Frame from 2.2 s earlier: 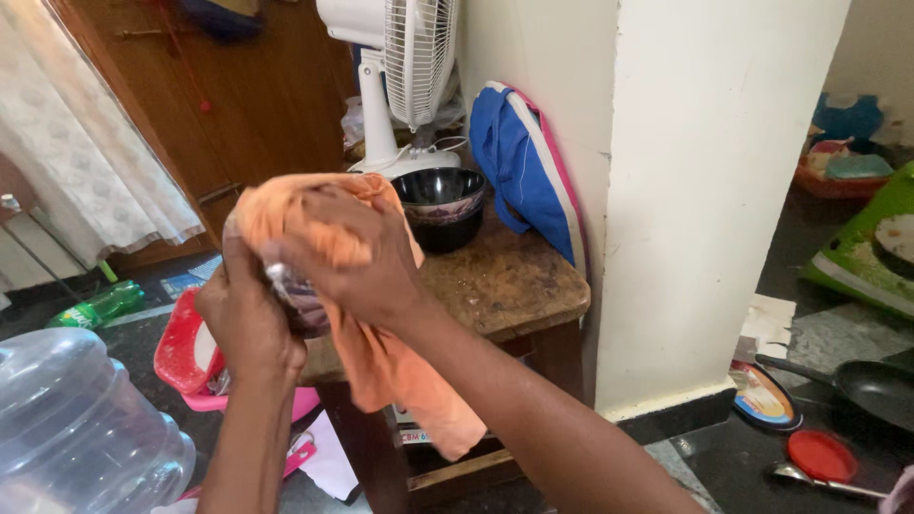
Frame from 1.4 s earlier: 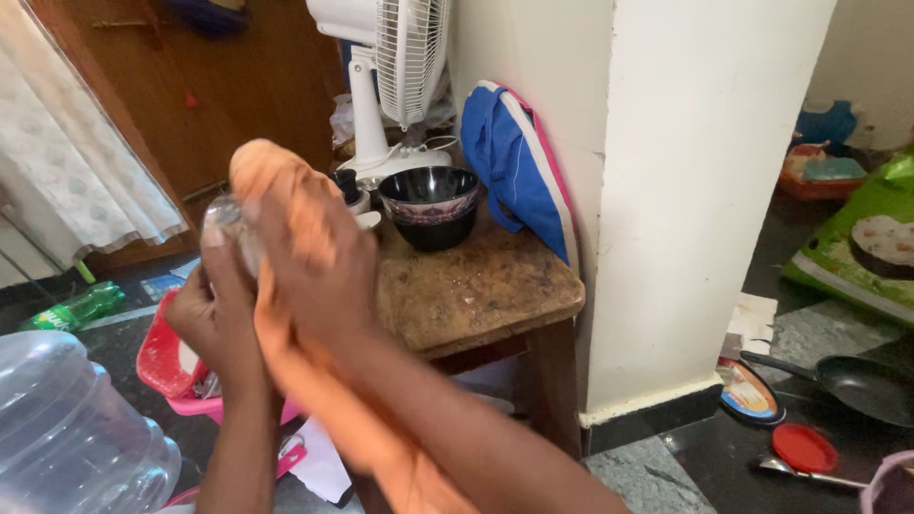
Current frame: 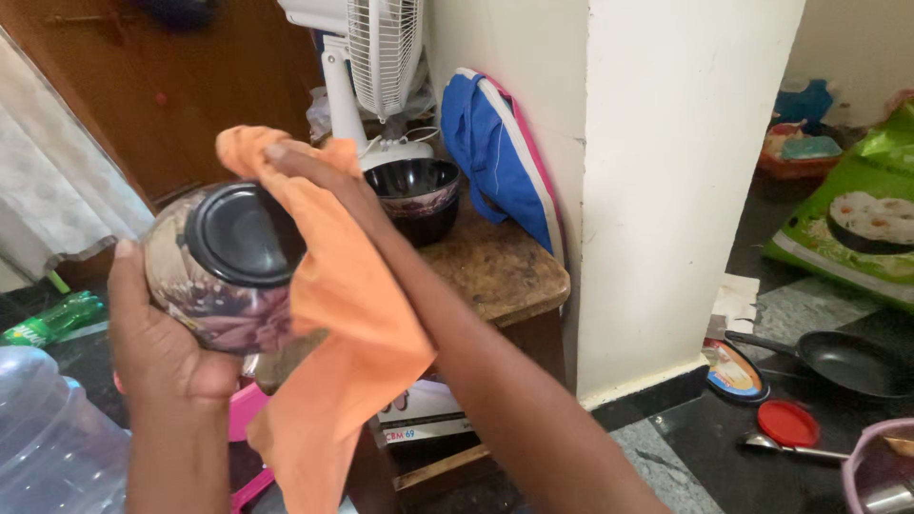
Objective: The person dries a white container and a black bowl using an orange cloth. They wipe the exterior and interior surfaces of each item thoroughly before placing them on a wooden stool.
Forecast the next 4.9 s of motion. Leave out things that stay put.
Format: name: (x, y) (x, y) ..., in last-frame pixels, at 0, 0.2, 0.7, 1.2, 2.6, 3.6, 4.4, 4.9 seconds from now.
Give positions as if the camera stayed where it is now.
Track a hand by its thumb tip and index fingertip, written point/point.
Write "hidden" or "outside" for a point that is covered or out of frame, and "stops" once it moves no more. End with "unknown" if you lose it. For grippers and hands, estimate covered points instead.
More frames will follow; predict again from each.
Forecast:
black bowl with floral exterior: (228, 267) (250, 282) (246, 250) (287, 267) hidden (275, 278) (285, 223) (283, 266)
orange cloth: (340, 293) (336, 255) (321, 273) (379, 287) (275, 310) (406, 303) (370, 277) (371, 284)
left hand: (131, 239)/(186, 214) (171, 222)/(210, 218) (186, 244)/(228, 306) (233, 275)/(258, 320) (212, 242)/(254, 285) (153, 272)/(189, 279) (237, 272)/(212, 261) (259, 258)/(265, 233)
right hand: (296, 169)/(308, 175) (274, 135)/(291, 147) (264, 157)/(262, 178) (273, 186)/(257, 201) (259, 235)/(282, 220) (321, 195)/(299, 212) (344, 195)/(346, 194) (368, 173)/(354, 176)

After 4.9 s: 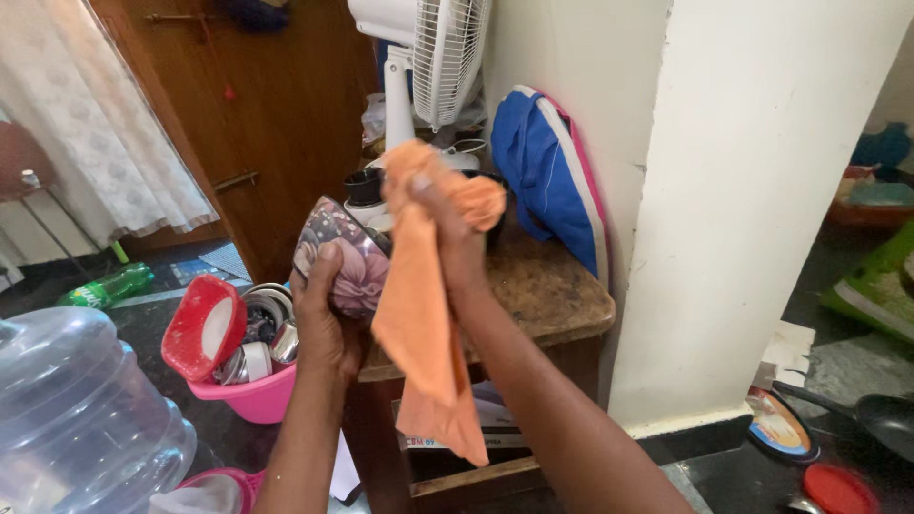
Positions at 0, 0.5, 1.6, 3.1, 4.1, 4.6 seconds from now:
black bowl with floral exterior: (343, 260) (348, 255) (356, 273) (373, 310) (345, 249) (338, 245)
orange cloth: (421, 286) (422, 244) (445, 262) (387, 210) (404, 296) (426, 306)
left hand: (325, 250)/(329, 228) (351, 256)/(317, 237) (303, 254)/(301, 242) (335, 266)/(357, 279) (319, 262)/(347, 300) (251, 236)/(283, 223)
right hand: (431, 181)/(416, 183) (390, 182)/(388, 164) (410, 233)/(403, 228) (344, 225)/(363, 212) (361, 291)/(368, 271) (437, 201)/(387, 205)

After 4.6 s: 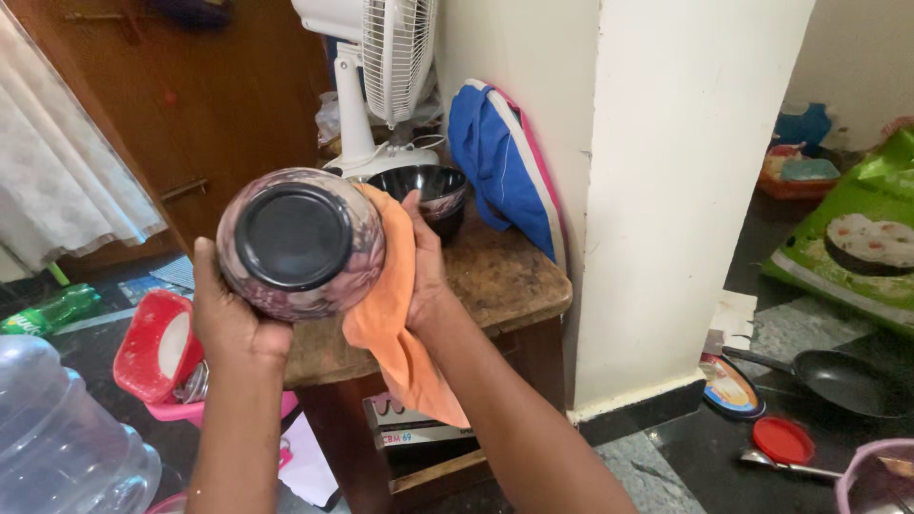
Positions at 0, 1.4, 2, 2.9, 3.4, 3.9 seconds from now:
black bowl with floral exterior: (300, 243) (301, 268) (311, 269) (298, 268) (300, 256) (311, 262)
orange cloth: (393, 300) (339, 305) (318, 284) (307, 283) (291, 336) (379, 222)
left hand: (207, 239)/(241, 224) (241, 258)/(289, 233) (245, 256)/(306, 224) (216, 278)/(273, 238) (227, 273)/(272, 246) (228, 256)/(286, 229)
right hand: (397, 194)/(348, 200) (324, 294)/(308, 248) (321, 295)/(291, 276) (287, 297)/(265, 275) (276, 284)/(278, 273) (360, 205)/(352, 169)

